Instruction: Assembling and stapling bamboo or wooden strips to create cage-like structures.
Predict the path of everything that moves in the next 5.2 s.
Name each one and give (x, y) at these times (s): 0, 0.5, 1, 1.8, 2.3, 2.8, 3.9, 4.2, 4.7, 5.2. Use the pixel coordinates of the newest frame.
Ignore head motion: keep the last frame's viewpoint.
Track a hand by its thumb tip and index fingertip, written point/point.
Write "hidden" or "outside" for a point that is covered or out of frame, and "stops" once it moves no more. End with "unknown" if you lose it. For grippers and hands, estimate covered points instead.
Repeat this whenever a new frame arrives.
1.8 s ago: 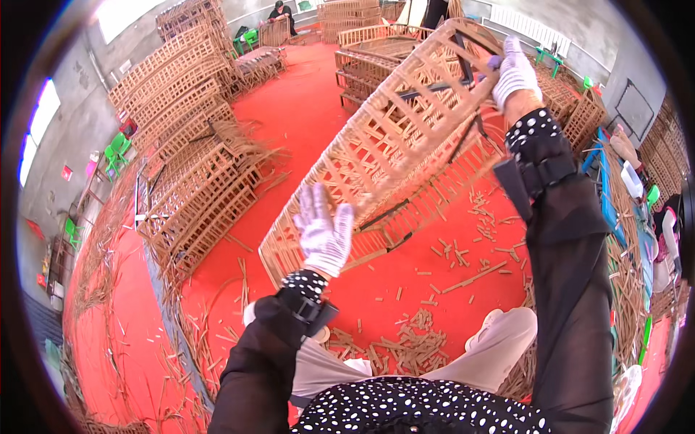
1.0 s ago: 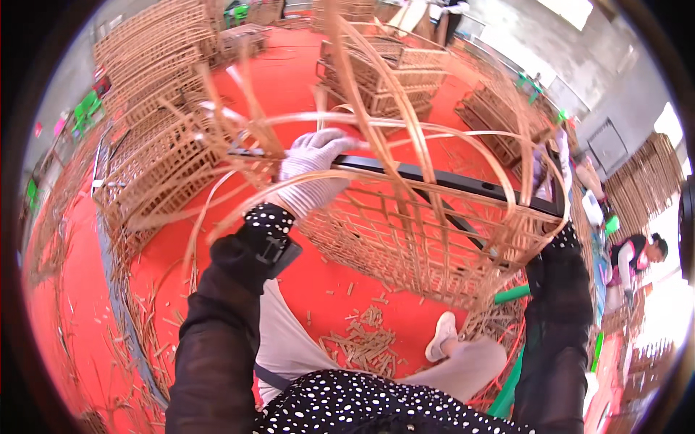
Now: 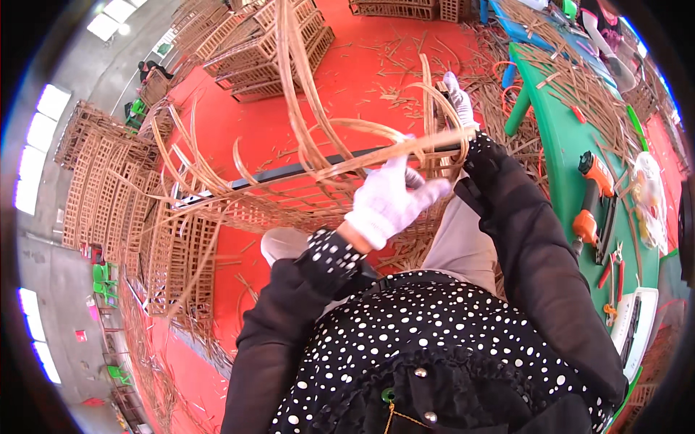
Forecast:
woven wicker panel with black metal frame: (320, 190) (350, 168) (361, 178) (333, 171) (337, 189) (391, 191) (408, 194) (405, 191) (410, 188) (415, 197)
left hand: (441, 181)/(415, 141) (362, 167)/(362, 178) (367, 146)/(348, 160) (469, 154)/(442, 138) (479, 182)/(446, 165) (470, 143)/(438, 163) (474, 134)/(454, 160) (471, 123)/(457, 147) (473, 117)/(454, 150) (475, 129)/(457, 163)
right hand: (450, 72)/(435, 91) (476, 91)/(454, 89) (486, 129)/(469, 126) (511, 80)/(526, 121) (478, 51)/(484, 89) (445, 86)/(439, 101) (554, 160)/(563, 160) (443, 204)/(479, 194) (457, 200)/(486, 205) (581, 199)/(601, 195)

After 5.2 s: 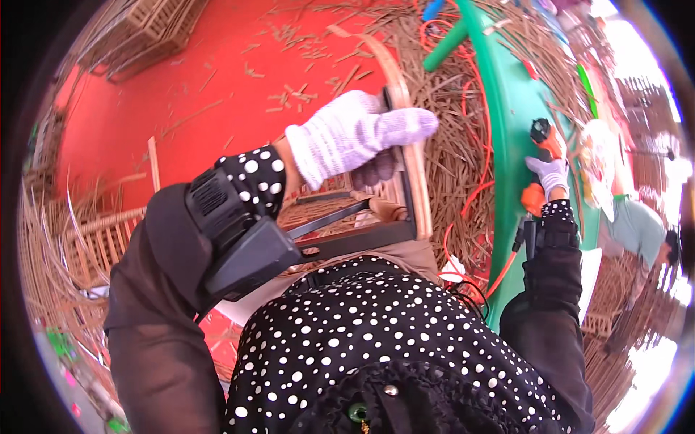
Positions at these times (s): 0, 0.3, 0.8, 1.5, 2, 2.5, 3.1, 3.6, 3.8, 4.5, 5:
woven wicker panel with black metal frame: (342, 228) (346, 235) (364, 235) (365, 236) (367, 223) (345, 214) (400, 211) (391, 209) (388, 209) (328, 229) (317, 228)
orange pneumatic staple gun: (545, 165) (570, 178) (559, 248) (536, 245) (495, 273) (558, 158) (579, 172) stops
red-handled snips: (559, 234) (559, 234) (559, 234) (559, 234) (559, 234) (559, 234) (559, 234) (559, 234) (559, 234) (512, 145) (459, 126)
left hand: (437, 120)/(397, 159) (448, 122)/(404, 159) (449, 128)/(407, 162) (446, 129)/(415, 164) (445, 107)/(402, 153) (413, 118)/(396, 83) (416, 138)/(400, 149) (391, 104)/(383, 126) (388, 100)/(383, 127) (420, 95)/(428, 92) (424, 62)/(422, 81)
right hand: (526, 159)/(547, 155) (575, 177)/(569, 169) (580, 294)/(568, 229) (551, 294)/(539, 225) (541, 280)/(526, 210) (537, 148)/(542, 151) (553, 236)/(566, 233) (552, 249)/(555, 246) (547, 268)/(554, 270) (520, 167)/(518, 126) (480, 146)/(461, 93)

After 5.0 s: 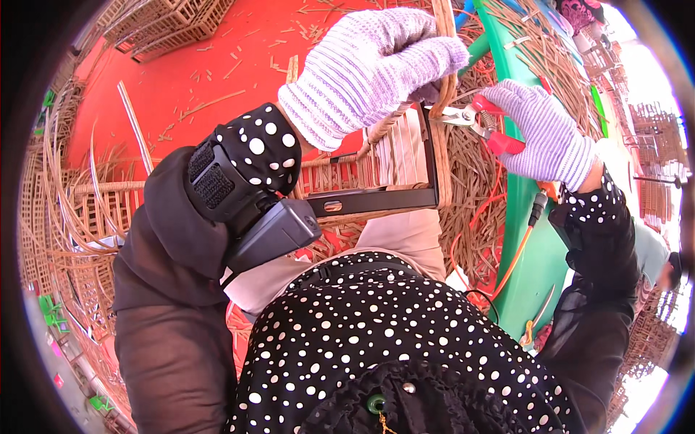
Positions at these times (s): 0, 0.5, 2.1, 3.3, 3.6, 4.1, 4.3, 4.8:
woven wicker panel with black metal frame: (347, 193) (348, 191) (348, 214) (372, 199) (367, 196) (421, 159) (360, 186) (356, 197)
orange pneumatic staple gun: (548, 187) (548, 187) (594, 230) (562, 255) (564, 261) (572, 195) (555, 180) (562, 187)
red-handled snips: (481, 122) (497, 126) hidden hidden (567, 243) stops
left hand: (460, 52)/(455, 70) (454, 40)/(453, 58) (449, 159)/(440, 148) (453, 143)/(446, 130) (446, 148)/(426, 149) (397, 192)/(388, 173) (351, 212)/(351, 194) (335, 204)/(344, 187)
right hand: (499, 143)/(484, 93) (509, 146)/(510, 112) (626, 250)/(613, 224) (543, 316)/(550, 260) (539, 309)/(545, 260) (558, 192)/(566, 188) (546, 168)/(563, 167) (437, 131)/(420, 148)

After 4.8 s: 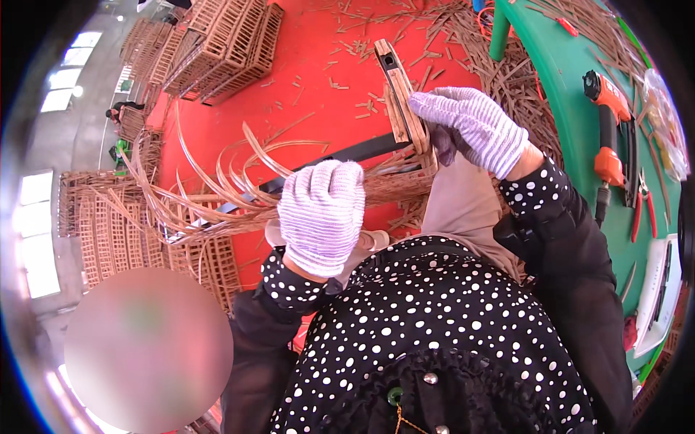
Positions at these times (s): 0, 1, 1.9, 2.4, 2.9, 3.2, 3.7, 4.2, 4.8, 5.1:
woven wicker panel with black metal frame: (364, 174) (303, 196) (327, 179) (330, 192) (336, 182) (330, 182) (330, 202) (325, 146) (270, 138) (265, 137)
left hand: (352, 183)/(351, 167) (404, 182)/(406, 164) (369, 155)/(384, 135) (374, 141)/(383, 110) (379, 154)/(396, 108) (374, 162)/(399, 127) (388, 154)/(392, 116) (381, 62)/(360, 58) (401, 70)/(374, 59) (390, 91)/(368, 54)
right hand: (416, 99)/(417, 121) (421, 115)/(418, 129) (411, 170)/(404, 143) (408, 161)/(400, 146) (436, 160)/(412, 147) (421, 192)/(413, 148) (420, 168)/(415, 180) (409, 6)/(374, 13) (443, 14)/(432, 48) outside/(322, 11)

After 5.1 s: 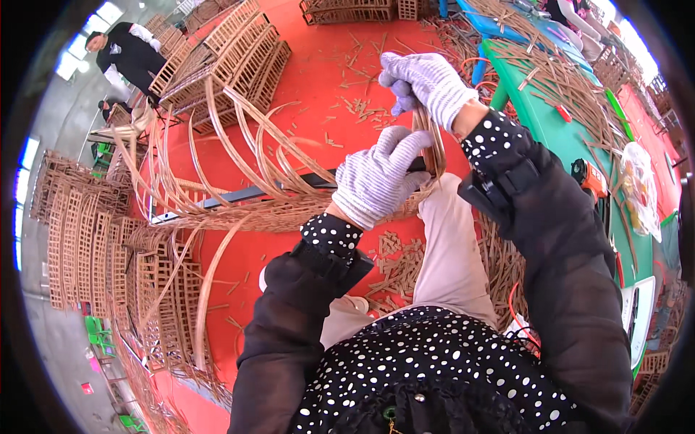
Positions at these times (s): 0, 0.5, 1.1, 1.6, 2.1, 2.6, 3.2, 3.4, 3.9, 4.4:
woven wicker panel with black metal frame: (299, 201) (288, 199) (380, 195) (383, 202) (378, 205) (380, 208) (246, 268) (256, 270) (264, 267) (270, 270)
left hand: (427, 179)/(416, 139) (414, 172)/(420, 147) (428, 156)/(426, 144) (432, 153)/(429, 154) (436, 157)/(429, 162) (447, 134)/(439, 158) (450, 155)/(437, 171) (465, 163)/(441, 186) (445, 191)/(440, 175) (446, 201)/(436, 191)
right hand: (380, 57)/(383, 83) (436, 90)/(448, 62) (436, 155)/(440, 119) (422, 169)/(430, 165) (439, 164)/(436, 161) (428, 168)/(430, 165) (432, 227)/(432, 217) (438, 243)/(439, 240) (450, 239)/(449, 250) (461, 231)/(449, 225)

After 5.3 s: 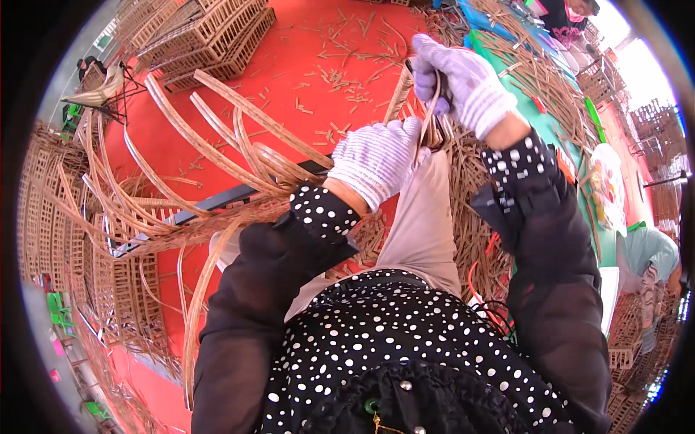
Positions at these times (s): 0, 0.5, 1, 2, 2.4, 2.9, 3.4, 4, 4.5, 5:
woven wicker panel with black metal frame: (277, 201) (260, 193) (350, 179) (350, 193) (376, 177) (358, 191) (374, 204) (394, 203) (401, 202) (390, 192)
orange pneumatic staple gun: (565, 165) (565, 165) (565, 165) (565, 165) (565, 165) (556, 188) (577, 190) (552, 215) (552, 207) (555, 198)
left hand: (423, 152)/(408, 127) (417, 153)/(416, 124) (406, 149)/(404, 133) (404, 158)/(398, 141) (423, 149)/(407, 147) (439, 163)/(434, 162) (435, 167)/(440, 163) (435, 160)/(439, 157) (443, 153)/(437, 157) (440, 139)/(432, 145)
right hand: (417, 38)/(420, 73) (382, 46)/(385, 73) (468, 141)/(460, 131) (409, 193)/(403, 200) (527, 153)/(517, 144) (544, 187)/(572, 177) (576, 197)/(574, 189) (539, 273)/(532, 237) (538, 257)/(532, 226) (550, 233)/(544, 213)

